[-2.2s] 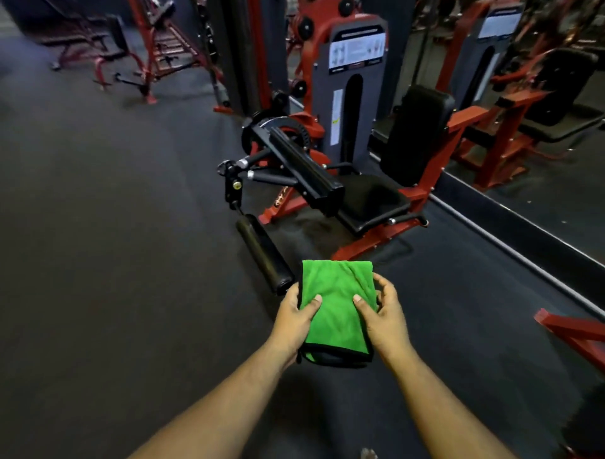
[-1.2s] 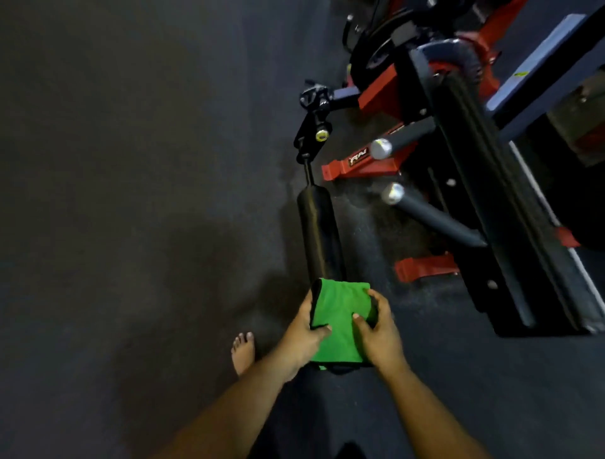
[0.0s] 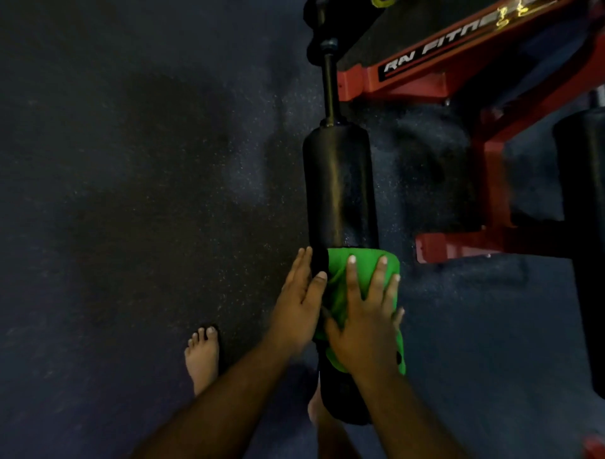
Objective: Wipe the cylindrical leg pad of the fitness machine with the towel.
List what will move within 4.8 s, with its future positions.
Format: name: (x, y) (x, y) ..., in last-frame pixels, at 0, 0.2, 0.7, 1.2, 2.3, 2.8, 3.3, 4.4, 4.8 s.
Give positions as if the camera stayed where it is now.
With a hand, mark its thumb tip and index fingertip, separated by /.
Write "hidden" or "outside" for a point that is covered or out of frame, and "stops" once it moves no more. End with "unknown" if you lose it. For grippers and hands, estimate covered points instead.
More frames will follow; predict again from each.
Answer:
green towel with black trim: (361, 303) (362, 296) (363, 252) (362, 202) (353, 203) (343, 203) (354, 282) (374, 366) (348, 226)
left hand: (322, 270)/(308, 245) (326, 263)/(315, 237) (322, 236)/(305, 212) (330, 211)/(312, 191) (311, 224)/(290, 206) (324, 257)/(321, 239) (307, 282)/(286, 266) (329, 358)/(306, 326) (315, 331)/(292, 306)
right hand: (323, 301)/(355, 257) (335, 286)/(354, 245) (331, 270)/(354, 227) (348, 211)/(358, 174) (319, 230)/(334, 182) (308, 230)/(301, 196) (329, 314)/(318, 273) (360, 370)/(360, 328) (312, 234)/(304, 204)

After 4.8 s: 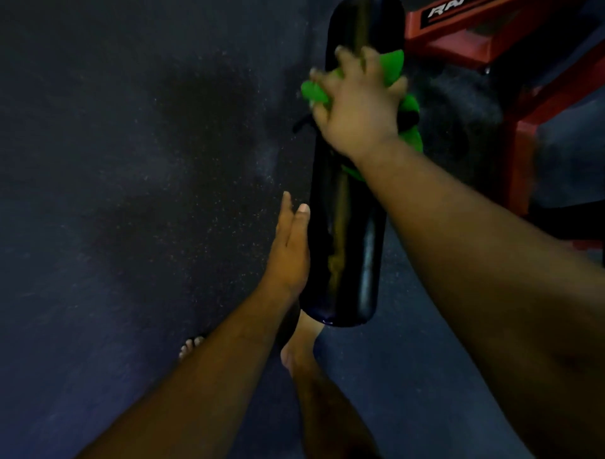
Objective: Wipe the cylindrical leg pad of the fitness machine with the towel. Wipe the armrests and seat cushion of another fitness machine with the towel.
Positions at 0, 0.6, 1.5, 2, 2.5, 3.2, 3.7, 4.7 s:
green towel with black trim: (365, 109) (368, 188) (375, 157) (380, 143) (366, 219) hidden hidden hidden
left hand: (307, 202)/(286, 189) (313, 234)/(296, 212) (323, 228)/(298, 204) (332, 184)/(310, 167) (333, 216)/(302, 199) unknown
right hand: (323, 107)/(321, 76) (348, 148)/(373, 110) (360, 122)/(382, 83) (362, 123)/(384, 85) (345, 252)/(333, 215) unknown

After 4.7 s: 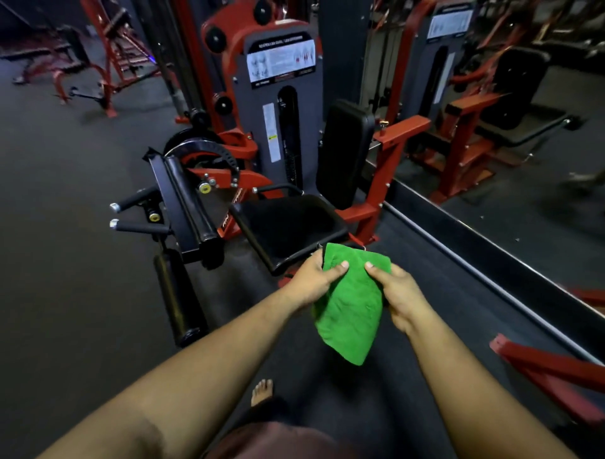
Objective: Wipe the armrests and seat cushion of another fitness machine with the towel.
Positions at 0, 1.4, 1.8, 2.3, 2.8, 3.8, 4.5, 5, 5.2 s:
green towel with black trim: (352, 301) (209, 232) (200, 215) (183, 187) (190, 189) (173, 167) (197, 200) (207, 216) (203, 219)
left hand: (348, 264)/(345, 262) (186, 212)/(189, 218) (188, 203)/(174, 199) (190, 193)/(176, 189) (190, 192)/(177, 191) (188, 190)/(174, 188) (182, 182)/(160, 191) (193, 206)/(176, 210) (203, 217)/(184, 225)
right hand: (366, 266)/(360, 264) (196, 226)/(205, 210) (190, 209)/(192, 193) (173, 175)/(181, 165) (184, 177)/(190, 173) (166, 172)/(163, 160) (190, 196)/(192, 188) (202, 215)/(204, 208) (200, 230)/(196, 210)

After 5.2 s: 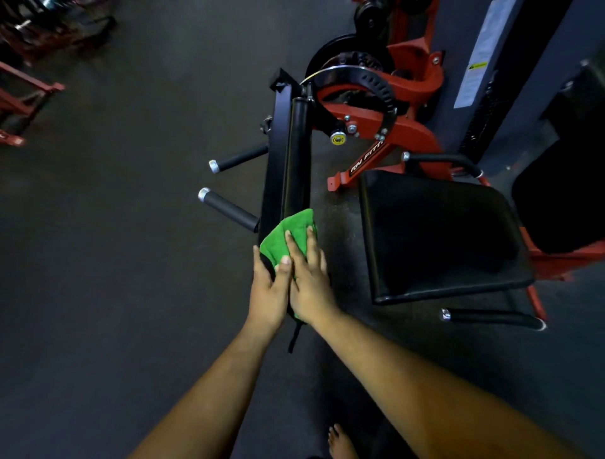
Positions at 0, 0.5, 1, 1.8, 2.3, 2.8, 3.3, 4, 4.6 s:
green towel with black trim: (291, 248) (360, 290) (416, 256) (392, 264) (419, 259) (418, 229) (390, 216) (378, 188) (396, 209)
left hand: (288, 257)/(266, 242) (350, 276)/(343, 264) (397, 260)/(382, 259) (368, 280)/(346, 278) (379, 265)/(358, 260) (389, 235)/(364, 227) stops
right hand: (281, 266)/(287, 231) (371, 277)/(389, 246) (411, 236)/(413, 219) (379, 289)/(364, 276) (408, 279)/(394, 260) (404, 240)/(396, 220) (378, 229)/(367, 217) (360, 198)/(359, 184) (380, 219)/(377, 201)

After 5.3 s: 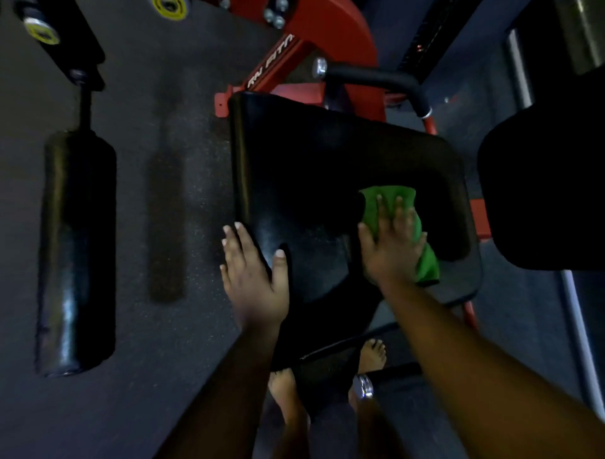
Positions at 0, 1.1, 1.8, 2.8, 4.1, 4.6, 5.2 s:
green towel with black trim: (397, 235) (460, 245) (445, 186) (395, 164) (387, 276) (356, 306) (302, 246)
left hand: (276, 248)/(237, 225) (354, 240)/(339, 197) (351, 241)/(335, 199) (351, 240)/(336, 196) (347, 236)/(337, 191) (290, 304)/(263, 265) (251, 318)/(222, 284)
right hand: (365, 225)/(385, 200) (437, 220)/(456, 206) (426, 169)/(444, 157) (365, 154)/(380, 128) (346, 286)/(357, 251) (323, 325)/(323, 280) (268, 250)/(264, 208)

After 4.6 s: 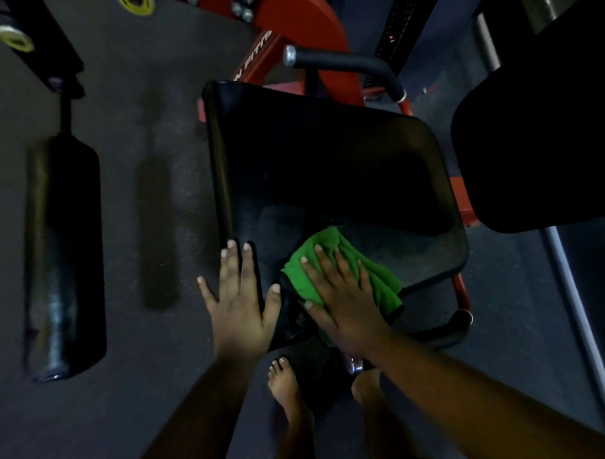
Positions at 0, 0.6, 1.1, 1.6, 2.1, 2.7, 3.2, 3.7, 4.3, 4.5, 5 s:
green towel with black trim: (340, 281) (283, 226) (339, 270) (388, 264) (262, 211) (329, 119) (343, 125) (240, 106) (291, 120) (333, 122) (406, 135)
left hand: (273, 282)/(245, 246) (234, 297)/(205, 268) (231, 309)/(207, 274) (288, 280)/(258, 243) (238, 246)/(193, 230) (252, 158)/(220, 134) (258, 167)/(228, 134) (246, 158)/(206, 134) (274, 171)/(245, 142) (275, 172)/(249, 142) (284, 177)/(263, 144)
right hand: (309, 302)/(306, 258) (250, 232)/(244, 192) (320, 306)/(301, 263) (362, 279)/(362, 239) (240, 243)/(215, 219) (299, 111)/(305, 92) (315, 125)/(323, 104) (209, 116)/(203, 91) (260, 136)/(259, 106) (310, 133)/(311, 105) (383, 141)/(393, 123)

